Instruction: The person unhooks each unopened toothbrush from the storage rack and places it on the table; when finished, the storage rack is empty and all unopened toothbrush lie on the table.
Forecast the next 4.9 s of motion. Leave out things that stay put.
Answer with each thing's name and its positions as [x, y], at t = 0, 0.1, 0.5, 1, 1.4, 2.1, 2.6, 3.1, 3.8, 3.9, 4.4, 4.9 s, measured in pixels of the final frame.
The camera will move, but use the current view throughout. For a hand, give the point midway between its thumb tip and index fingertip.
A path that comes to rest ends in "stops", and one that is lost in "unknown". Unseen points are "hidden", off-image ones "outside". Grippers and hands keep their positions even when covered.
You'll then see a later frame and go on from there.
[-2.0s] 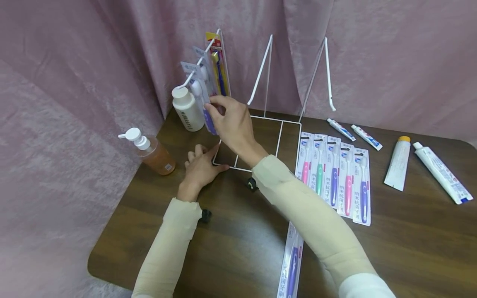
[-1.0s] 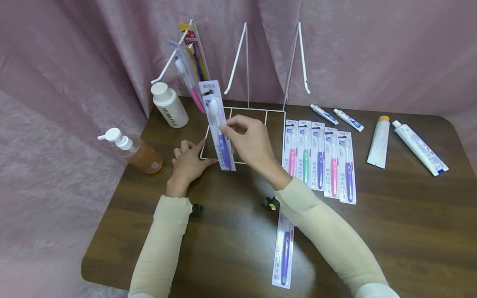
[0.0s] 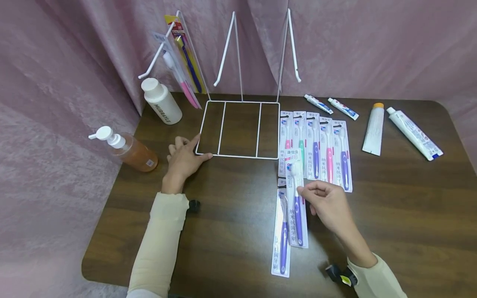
purple toothbrush in white pack: [296, 200] [298, 205] [302, 219] [302, 225] [302, 227] [300, 228] [303, 234] stops
pink toothbrush in white pack: [179, 73] [179, 73] [179, 73] [179, 73] [179, 73] [179, 73] [179, 73] [179, 73] [178, 75] [177, 74] [179, 74] [192, 77]
right hand: [295, 191] [298, 196] [302, 208] [302, 214] [304, 219] [305, 219] [299, 197] [231, 117] [182, 82] [181, 82] [184, 81] [193, 86]

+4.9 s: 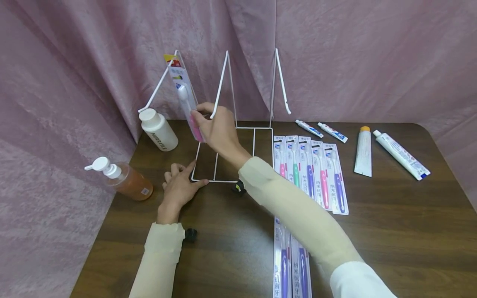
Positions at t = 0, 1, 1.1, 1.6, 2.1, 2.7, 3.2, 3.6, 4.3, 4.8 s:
pink toothbrush in white pack: [189, 104] [246, 167] [256, 171] [301, 203] [315, 234] [320, 254] [320, 254] [320, 254] [315, 257] [315, 257]
right hand: [190, 113] [246, 169] [256, 174] [299, 197] [311, 225] [316, 243] [319, 248] [322, 249] [304, 208] [235, 132]

